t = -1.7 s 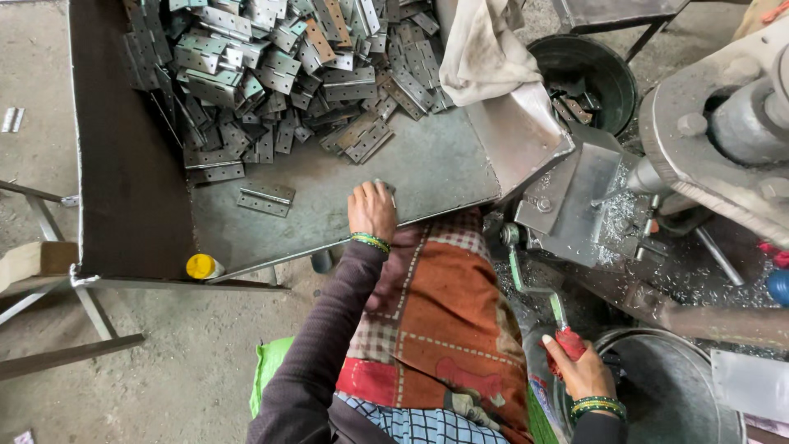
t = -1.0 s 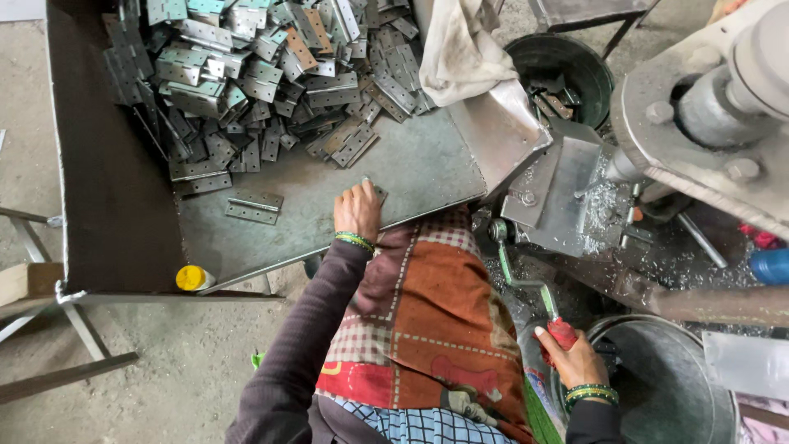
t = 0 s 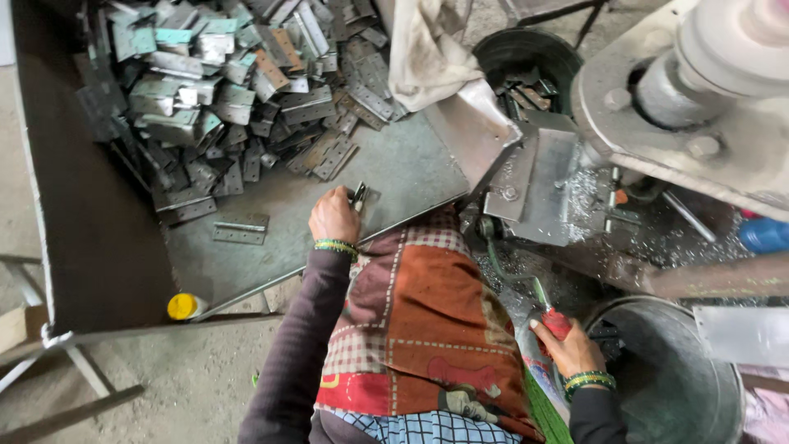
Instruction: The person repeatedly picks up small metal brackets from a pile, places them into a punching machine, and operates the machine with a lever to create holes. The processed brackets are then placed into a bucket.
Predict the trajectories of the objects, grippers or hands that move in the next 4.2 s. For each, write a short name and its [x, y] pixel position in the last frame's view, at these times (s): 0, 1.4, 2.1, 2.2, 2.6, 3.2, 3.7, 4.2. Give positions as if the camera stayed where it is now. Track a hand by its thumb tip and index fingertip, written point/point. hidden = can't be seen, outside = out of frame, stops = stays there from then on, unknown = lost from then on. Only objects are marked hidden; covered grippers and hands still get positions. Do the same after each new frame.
metal lever with red handle: [540, 292] [536, 282] [537, 283] [544, 274] [535, 283] [535, 284] [535, 281] [545, 284]
steel hinge with holes: [357, 197] [542, 181] [543, 183] [545, 178] [549, 170] [548, 155] [555, 140] [559, 201]
left hand: [350, 203]/[348, 196] [552, 210]/[540, 171] [541, 210]/[540, 182] [539, 209]/[541, 182] [537, 199]/[541, 180] [539, 183]/[543, 163] [547, 166]/[550, 151] [544, 244]/[545, 203]
right hand: [533, 324]/[561, 328] [528, 307]/[549, 305] [523, 316]/[542, 303] [538, 318]/[554, 301] [521, 323]/[548, 310] [522, 321]/[547, 307] [523, 314]/[545, 300] [537, 326]/[571, 311]

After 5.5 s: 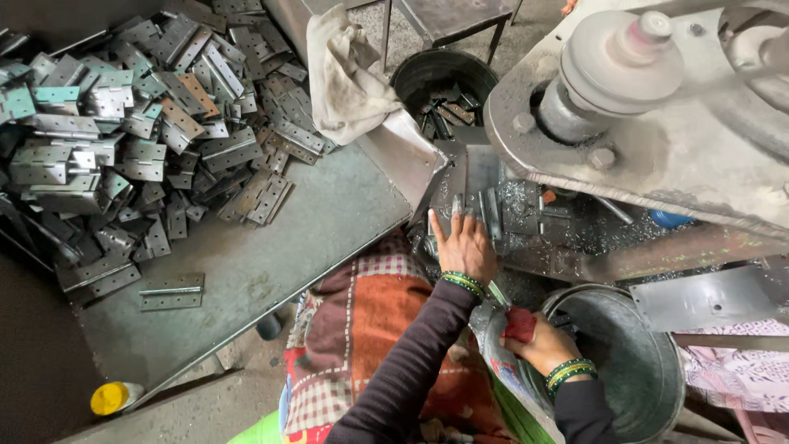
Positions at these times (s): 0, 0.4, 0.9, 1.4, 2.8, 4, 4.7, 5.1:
steel hinge with holes: [488, 215] [480, 229] [481, 208] [480, 209] [480, 184] [483, 170] hidden hidden
steel hinge with holes: [171, 291] [171, 291] [171, 291] [171, 291] [171, 291] [171, 291] [171, 291] [191, 279]
left hand: [487, 249]/[477, 227] [491, 260]/[475, 243] [489, 234]/[478, 212] [475, 240]/[477, 222] [477, 224]/[476, 202] [479, 212]/[475, 191] [438, 270]/[441, 250] [177, 300]/[160, 267]
right hand: [503, 342]/[528, 324] [499, 341]/[520, 326] [497, 339]/[520, 324] [500, 338]/[524, 326] [483, 337]/[505, 326] [483, 338]/[492, 337] [508, 338]/[528, 342] [515, 329]/[495, 324]

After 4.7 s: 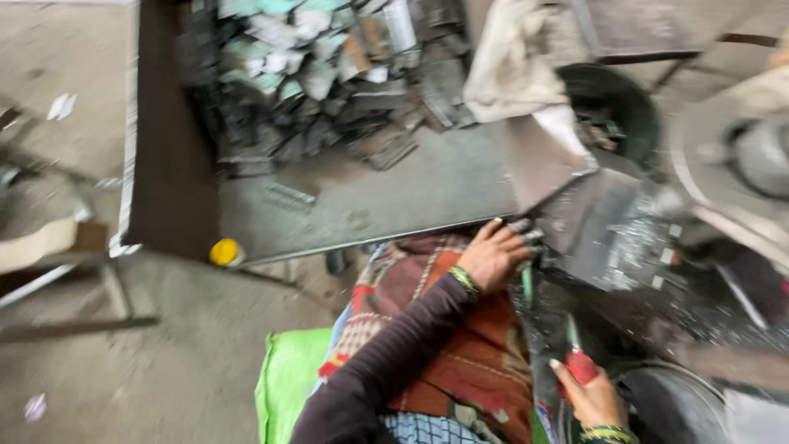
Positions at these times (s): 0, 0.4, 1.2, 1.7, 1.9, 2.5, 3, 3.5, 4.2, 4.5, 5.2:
metal lever with red handle: [571, 331] [571, 315] [555, 310] [550, 316] [547, 321] [553, 317] [543, 318] [541, 316] [542, 317] [557, 313] [545, 314]
steel hinge with holes: [291, 195] [296, 185] [339, 203] [340, 209] [456, 214] [570, 242] [579, 221] [583, 214] [589, 206] [596, 191] [606, 175]
left hand: [514, 267]/[525, 249] [283, 196]/[281, 163] [339, 198]/[331, 175] [337, 200]/[322, 193] [423, 216]/[420, 219] [563, 278]/[556, 248] [561, 248]/[571, 229] [572, 243]/[575, 219] [566, 235]/[575, 222] [577, 221]/[585, 203] [582, 207]/[592, 193]
right hand: [553, 366]/[572, 381] [562, 363]/[543, 348] [549, 362]/[526, 341] [534, 353]/[553, 366] [529, 353]/[559, 357] [538, 347]/[557, 357] [527, 341]/[548, 349] [525, 339]/[548, 342] [528, 340]/[544, 345] [544, 344]/[559, 350] [534, 336]/[550, 338]

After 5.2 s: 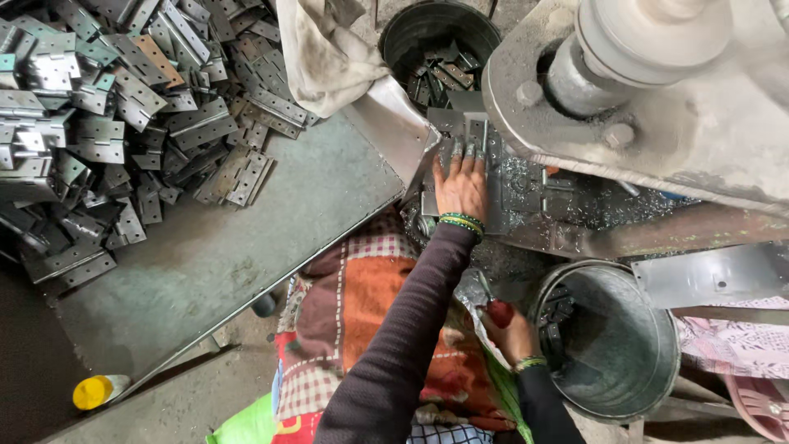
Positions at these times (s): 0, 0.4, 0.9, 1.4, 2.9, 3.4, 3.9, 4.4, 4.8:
metal lever with red handle: [485, 286] [492, 285] [497, 295] [503, 301] [489, 286] [484, 288] [487, 287] [491, 280] [500, 279]
steel hinge with holes: [481, 138] [480, 153] [490, 249] [485, 216] [475, 191] [478, 176] [477, 155] [480, 159] [479, 161]
left hand: [473, 176]/[477, 158] [493, 187]/[479, 152] [470, 265]/[482, 248] [507, 255]/[508, 233] [473, 224]/[471, 203] [471, 213]/[472, 189] [470, 199]/[472, 172] [471, 207]/[475, 174] [473, 208]/[475, 181]
right hand: [483, 314]/[498, 306] [493, 321]/[512, 314] [497, 330]/[514, 324] [499, 326]/[520, 319] [484, 317]/[498, 308] [482, 317]/[497, 311] [485, 318]/[502, 309] [493, 315]/[516, 312] [502, 312]/[531, 310]

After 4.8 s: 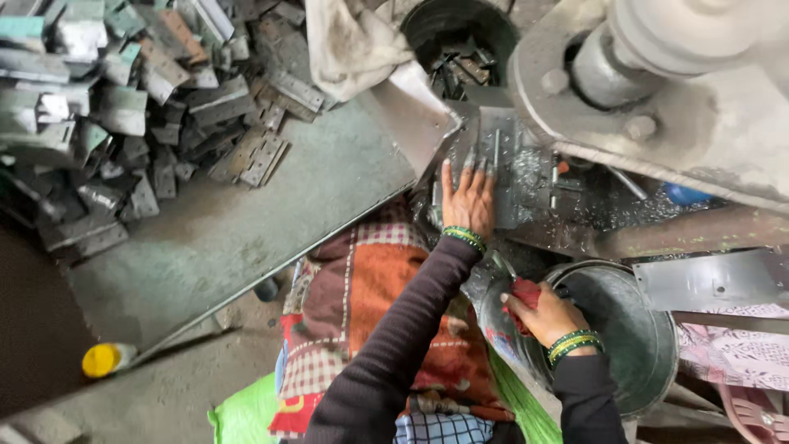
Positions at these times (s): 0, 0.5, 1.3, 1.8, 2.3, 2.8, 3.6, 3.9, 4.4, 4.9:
metal lever with red handle: [507, 268] [493, 279] [500, 268] [495, 278] [505, 269] [497, 265] [498, 273] stops
dark steel hinge with holes: [261, 159] [261, 159] [261, 159] [261, 159] [261, 159] [264, 143] [274, 200] [277, 199] [277, 213] [345, 212]
left hand: [485, 195]/[488, 169] [482, 195]/[487, 167] [486, 189]/[488, 162] [486, 195]/[488, 178] [453, 219]/[459, 198] [255, 154]/[233, 136] [269, 217]/[245, 209] [249, 212]/[244, 204] [278, 240]/[246, 234] [320, 237]/[314, 214]
right hand: [508, 300]/[536, 300] [490, 307]/[505, 301] [504, 303]/[530, 305] [492, 307]/[510, 305] [503, 304]/[523, 308] [494, 296]/[512, 298] [496, 308]/[517, 313] [495, 309]/[516, 312] [498, 313]/[523, 316] [494, 310]/[522, 306]

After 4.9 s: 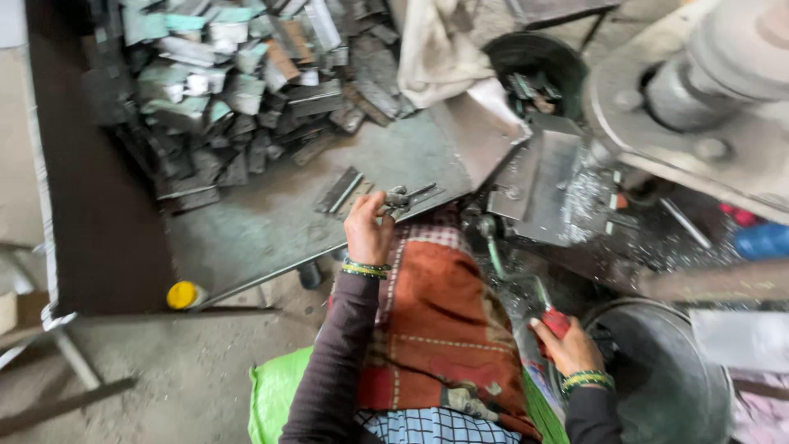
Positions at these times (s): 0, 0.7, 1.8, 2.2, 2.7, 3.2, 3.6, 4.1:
metal lever with red handle: [541, 292] [540, 289] [535, 290] [549, 278] [548, 276] [532, 293] [535, 291] [543, 286]
dark steel hinge with holes: [409, 197] [555, 210] [545, 186] [552, 190] [545, 186] [548, 187] [554, 175] [556, 163]
left hand: [384, 216]/[384, 194] [543, 241]/[537, 211] [546, 223]/[543, 188] [547, 233]/[540, 198] [549, 227]/[543, 189] [537, 226]/[539, 195] [540, 212]/[543, 188] [543, 193]/[549, 169]
right hand: [533, 321]/[562, 325] [535, 319]/[562, 320] [529, 316]/[560, 313] [550, 313]/[579, 318] [548, 308]/[575, 316] [524, 315]/[542, 313] [527, 316]/[556, 314] [543, 317]/[563, 321]

